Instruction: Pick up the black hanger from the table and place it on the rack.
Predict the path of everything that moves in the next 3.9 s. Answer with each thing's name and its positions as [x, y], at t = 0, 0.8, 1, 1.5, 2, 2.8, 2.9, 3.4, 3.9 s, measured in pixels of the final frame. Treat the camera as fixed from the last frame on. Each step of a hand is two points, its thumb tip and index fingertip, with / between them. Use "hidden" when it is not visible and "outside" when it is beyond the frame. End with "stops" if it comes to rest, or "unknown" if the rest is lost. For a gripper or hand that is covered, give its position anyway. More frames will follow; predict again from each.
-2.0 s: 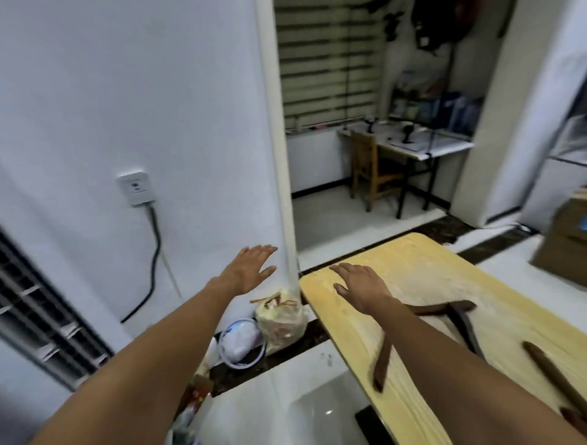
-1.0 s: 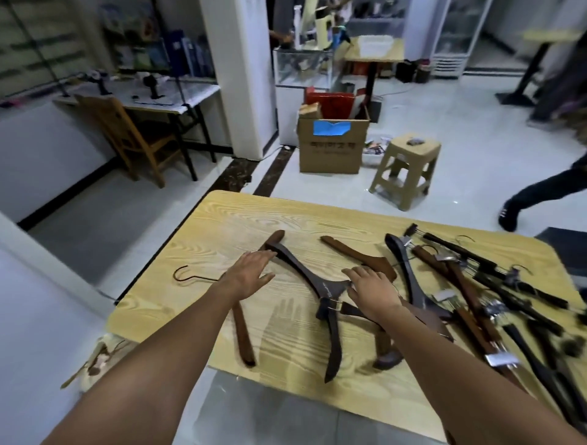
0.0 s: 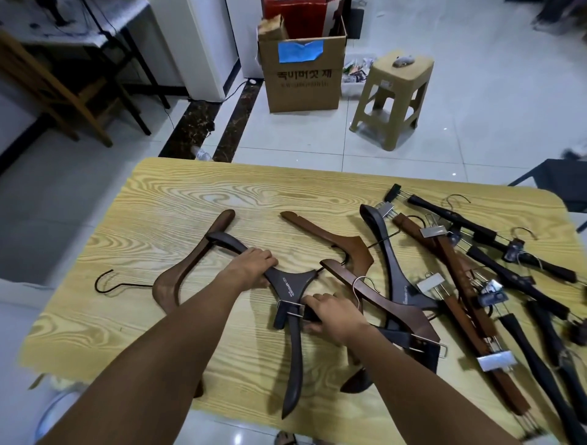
black broad-shouldered hanger: [286, 284] [251, 284] [215, 289] hidden hidden [544, 394] [531, 389] hidden hidden
black broad-shouldered hanger: [404, 292] [404, 292] [404, 292] [404, 292] [404, 292] [404, 292] [404, 292] [398, 285] [370, 269]
black clip hanger: [353, 328] [379, 326] [375, 332] [357, 331] [356, 325] [356, 325] [356, 325] [335, 304] [310, 282]
glossy dark brown wooden hanger: [408, 317] [408, 317] [408, 317] [414, 324] [422, 335] [416, 331] [415, 328] [405, 312] [375, 290]
left hand: [271, 279]/[278, 257] [250, 266]/[250, 249] [234, 255]/[234, 237] [250, 244]/[246, 230] [297, 243]/[291, 230] [301, 240]/[297, 227] [297, 238]/[293, 224] [264, 223]/[260, 208] [232, 215]/[226, 199]
right hand: [305, 321]/[305, 297] [335, 306]/[335, 286] [329, 311]/[328, 295] [344, 308]/[332, 292] [389, 338]/[406, 297] [394, 327]/[394, 297] [395, 321]/[394, 295] [384, 304]/[376, 288] [345, 283]/[348, 252]

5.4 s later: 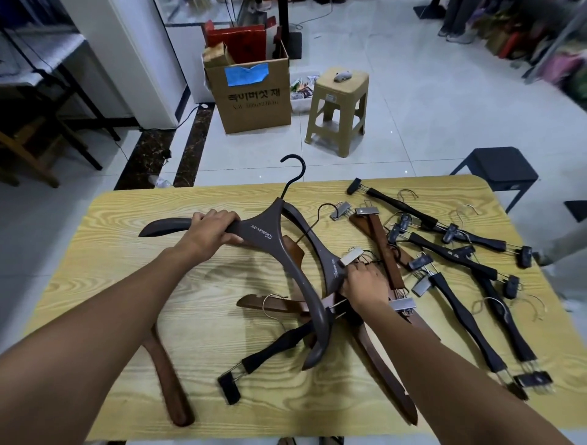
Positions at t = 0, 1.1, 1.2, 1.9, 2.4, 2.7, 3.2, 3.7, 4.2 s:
black broad-shouldered hanger: [264, 228] [289, 229] [289, 231] [254, 232] [262, 233] [269, 219] [299, 249] [282, 263] [290, 254]
black clip hanger: [289, 339] [289, 339] [289, 339] [303, 344] [307, 321] [323, 321] [368, 356] [371, 354] [375, 324]
glossy dark brown wooden hanger: [347, 312] [347, 312] [347, 312] [351, 316] [358, 312] [371, 312] [411, 328] [404, 322] [415, 322]
wooden bar hanger with metal clips: [383, 248] [393, 248] stops
wooden bar hanger with metal clips: [390, 298] [440, 301] [441, 302] [430, 290] stops
left hand: [243, 235]/[238, 221] [269, 233]/[265, 220] [268, 234]/[264, 220] [232, 241]/[227, 223] [239, 241]/[234, 223] [242, 230]/[236, 214] [270, 258]/[263, 239] [260, 279]/[250, 263] [268, 268]/[257, 253]
right hand: [347, 276]/[350, 270] [396, 276]/[392, 260] [396, 275]/[391, 256] [315, 346]/[306, 296] [326, 315]/[316, 295] [338, 316]/[326, 297] [389, 344]/[361, 331] [384, 343]/[366, 324] [405, 325]/[394, 319]

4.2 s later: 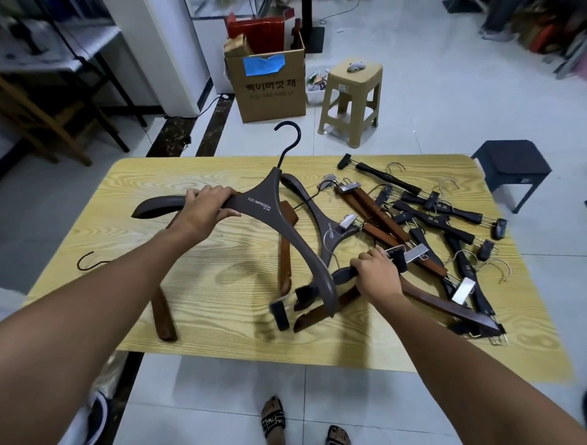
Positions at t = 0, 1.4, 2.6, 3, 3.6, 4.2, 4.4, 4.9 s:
black broad-shouldered hanger: [262, 199] [274, 181] [302, 155] [308, 152] [309, 157] [285, 150] [279, 143] [268, 143]
black broad-shouldered hanger: [329, 234] [329, 234] [329, 234] [329, 234] [329, 234] [345, 234] [343, 231] [334, 219]
black clip hanger: [341, 275] [401, 243] [423, 239] [436, 226] [415, 238] [361, 247] stops
glossy dark brown wooden hanger: [385, 283] [377, 250] stops
wooden bar hanger with metal clips: [380, 217] [380, 217] [380, 194] [386, 181] [372, 191] stops
wooden bar hanger with metal clips: [404, 248] [404, 248] [408, 234] [416, 220] [415, 238] stops
left hand: [241, 208]/[234, 196] [252, 187]/[249, 177] [284, 158]/[281, 147] [290, 156]/[285, 146] [291, 159]/[287, 148] [264, 153]/[262, 142] [257, 145]/[254, 134] [246, 146]/[244, 134]
right hand: [365, 273]/[357, 270] [350, 241]/[351, 228] [382, 223]/[385, 193] [391, 207]/[392, 181] [357, 225]/[364, 221] [343, 247]/[347, 247] [341, 255]/[347, 246] [327, 249]/[331, 241]

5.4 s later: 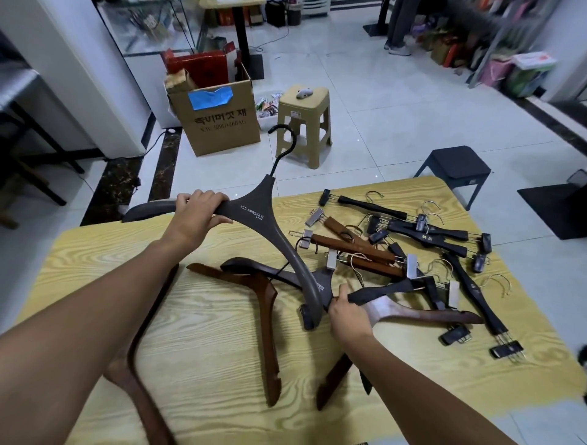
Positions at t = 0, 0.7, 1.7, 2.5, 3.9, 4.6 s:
black broad-shouldered hanger: [256, 206] [270, 207] [295, 198] [286, 203] [284, 197] [269, 206]
wooden bar hanger with metal clips: [356, 249] [359, 248] [364, 245] [354, 238] [359, 231] [403, 231]
left hand: [232, 216]/[225, 201] [247, 217]/[240, 203] [276, 205]/[269, 191] [269, 211]/[260, 198] [266, 205]/[258, 192] [250, 215]/[241, 201]
right hand: [343, 313]/[338, 303] [343, 258]/[350, 261] [363, 249]/[371, 238] [359, 241]/[365, 238] [361, 233]/[365, 224] [407, 244]/[419, 233]

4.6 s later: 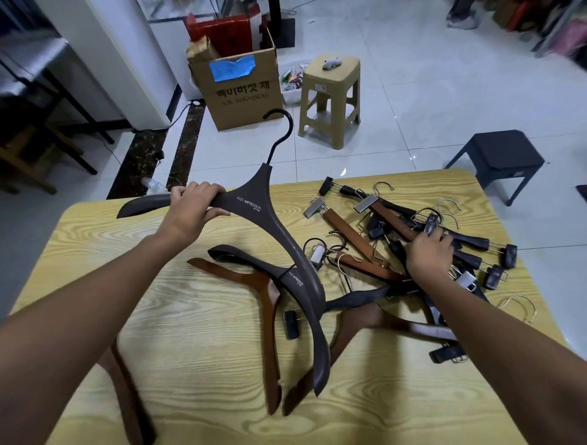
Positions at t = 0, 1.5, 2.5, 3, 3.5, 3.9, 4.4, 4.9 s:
black broad-shouldered hanger: [252, 198] [205, 186] [196, 180] [235, 173] [247, 171] [247, 171] [223, 168] [194, 161]
black broad-shouldered hanger: [295, 279] [295, 279] [295, 279] [295, 279] [295, 279] [295, 279] [302, 274] [278, 246]
brown notched wooden hanger: [265, 285] [248, 271] [205, 298] stops
wooden bar hanger with metal clips: [376, 271] [376, 271] [376, 271] [400, 279] [410, 284] [414, 286] stops
left hand: [229, 208]/[222, 191] [184, 199]/[177, 184] [174, 195]/[166, 181] [214, 187]/[206, 172] [225, 184]/[217, 169] [225, 184]/[217, 168] [201, 184]/[191, 168] [167, 178]/[159, 162]
right hand: [414, 250]/[430, 238] [235, 283]/[250, 265] [299, 247]/[297, 227] [357, 274]/[357, 256] [364, 285]/[362, 264] [343, 281]/[340, 262] [313, 295]/[317, 283] [300, 268]/[301, 260]

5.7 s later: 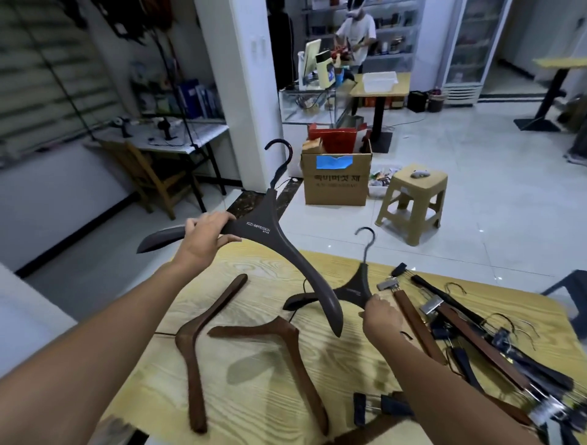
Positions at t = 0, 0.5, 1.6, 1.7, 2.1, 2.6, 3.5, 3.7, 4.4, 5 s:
black broad-shouldered hanger: [260, 223] [258, 223] [219, 221] [194, 231] outside hidden hidden hidden hidden hidden
black broad-shouldered hanger: [356, 289] [365, 290] [314, 232] [296, 235] [190, 254] outside hidden hidden hidden hidden
left hand: [240, 234]/[234, 220] [239, 234]/[233, 222] [189, 232]/[181, 217] [166, 248]/[153, 231] outside unknown
right hand: [365, 312]/[375, 303] [377, 311]/[388, 301] [323, 257]/[340, 255] [300, 260]/[322, 257] [190, 285]/[214, 269] outside unknown

